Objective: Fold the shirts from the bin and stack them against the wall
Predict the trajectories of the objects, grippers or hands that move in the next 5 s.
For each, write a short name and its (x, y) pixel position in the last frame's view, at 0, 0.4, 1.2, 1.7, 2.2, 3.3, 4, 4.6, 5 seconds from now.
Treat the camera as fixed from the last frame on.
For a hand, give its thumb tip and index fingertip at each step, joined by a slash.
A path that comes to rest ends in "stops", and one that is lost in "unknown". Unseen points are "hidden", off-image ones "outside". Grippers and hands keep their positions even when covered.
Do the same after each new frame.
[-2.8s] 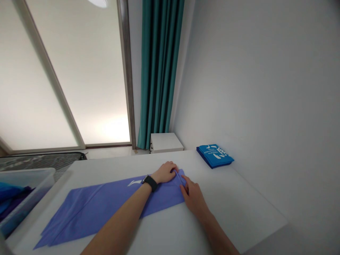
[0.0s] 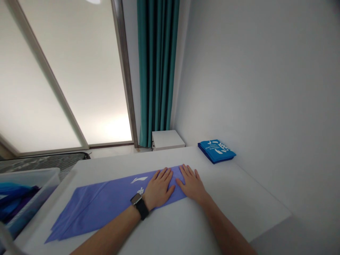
left hand: (174, 186)/(175, 173) (174, 186)/(175, 173) (174, 186)/(174, 173) (174, 183)/(175, 173) (183, 166)/(187, 168) (184, 162)/(184, 165) (173, 175)/(178, 168) (167, 188)/(171, 176) (154, 190)/(161, 176)
right hand: (178, 179)/(180, 167) (194, 169)/(193, 163) (191, 172)/(192, 177) (189, 174)/(189, 178) (196, 180)/(196, 185) (198, 185)/(196, 186) (198, 180)/(195, 179) (169, 180)/(170, 169) (169, 178)/(171, 167)

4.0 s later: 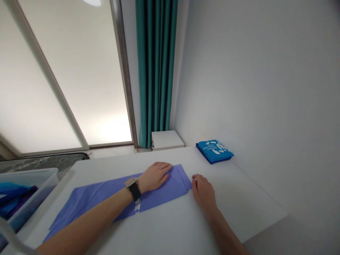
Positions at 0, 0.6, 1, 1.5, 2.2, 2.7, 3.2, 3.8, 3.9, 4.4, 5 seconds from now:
purple shirt with white logo: (125, 196) (126, 196) (130, 194) (131, 194) (132, 200) (135, 202) (144, 202) (151, 201) (153, 201) (153, 199) (148, 193)
left hand: (169, 175)/(174, 168) (163, 188)/(167, 176) (150, 190)/(157, 176) (133, 189)/(143, 175) (132, 211)/(144, 189) (139, 210)/(144, 188) (136, 211)/(144, 190) (136, 204)/(141, 186) (135, 205)/(141, 187) (134, 206)/(140, 187) (128, 198)/(132, 183)
right hand: (195, 180)/(191, 179) (166, 180)/(167, 170) (166, 178)/(168, 167) (166, 176)/(169, 165) (163, 169)/(165, 161) (148, 169)/(153, 161) (146, 167)/(145, 160) (144, 172)/(146, 163) (143, 172)/(145, 162) (143, 187)/(145, 174) (137, 183)/(139, 172)

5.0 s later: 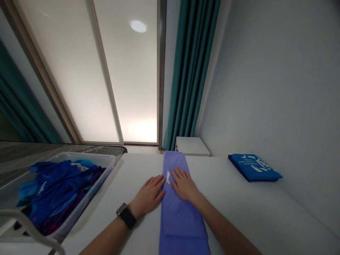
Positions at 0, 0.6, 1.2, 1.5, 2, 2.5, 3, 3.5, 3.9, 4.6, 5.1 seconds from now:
left hand: (164, 192)/(167, 180) (161, 198)/(166, 184) (159, 219)/(158, 224) (161, 242)/(158, 239) (165, 235)/(160, 235) (162, 235)/(162, 238) (159, 239)/(167, 237) (162, 238)/(167, 244) (158, 237)/(167, 237) (158, 239)/(166, 233) (163, 254)/(167, 242)
right hand: (171, 181)/(172, 171) (172, 196)/(173, 181) (170, 232)/(170, 224) (174, 236)/(171, 233) (175, 232)/(172, 233) (172, 238)/(169, 238) (172, 243)/(167, 240) (172, 244)/(169, 242) (170, 237)/(168, 234) (181, 229)/(174, 209) (191, 243)/(182, 225)

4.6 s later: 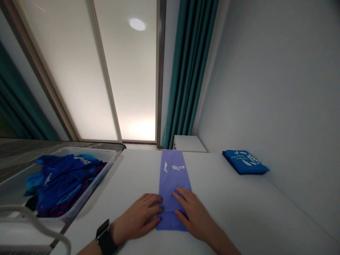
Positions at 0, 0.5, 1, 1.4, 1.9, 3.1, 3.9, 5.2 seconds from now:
purple shirt with white logo: (174, 181) (174, 181) (175, 181) (175, 181) (175, 181) (174, 192) (172, 180) (173, 178)
left hand: (157, 220)/(164, 216) (161, 232)/(165, 223) (161, 226)/(160, 230) (165, 239)/(169, 221) (164, 214)/(172, 212) (170, 215)/(164, 217) (162, 176)/(162, 176) (163, 175)/(161, 173)
right hand: (177, 214)/(172, 197) (186, 225)/(179, 210) (192, 233)/(189, 226) (189, 221)/(187, 225) (190, 203)/(191, 209) (184, 216)/(184, 218) (177, 177)/(177, 178) (177, 174)/(175, 174)

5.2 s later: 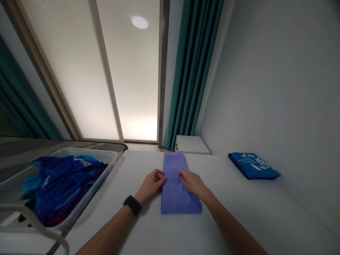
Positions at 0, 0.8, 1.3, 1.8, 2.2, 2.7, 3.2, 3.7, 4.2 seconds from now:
left hand: (167, 179)/(164, 177) (168, 181)/(170, 178) (175, 196)/(176, 181) (175, 196)/(175, 181) (178, 199)/(175, 182) (176, 198)/(175, 181) (176, 197)/(174, 180) (194, 194)/(194, 179) (193, 192)/(192, 180)
right hand: (181, 178)/(179, 178) (182, 176)/(177, 175) (182, 175)/(177, 175) (193, 172)/(191, 172) (186, 178)/(186, 172) (178, 192)/(176, 181) (190, 186)/(184, 179) (199, 178)/(195, 181) (200, 185)/(199, 196)

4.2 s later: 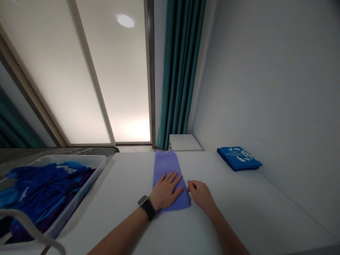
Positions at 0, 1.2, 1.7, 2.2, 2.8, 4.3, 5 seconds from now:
purple shirt with white logo: (169, 179) (168, 179) (169, 179) (169, 180) (168, 180) (170, 191) (170, 191)
right hand: (189, 181)/(189, 192) (189, 200)/(192, 209) (195, 198)/(194, 202) (194, 199)/(190, 197) (169, 189)/(168, 178) (178, 182)/(178, 183) (182, 183)/(176, 184)

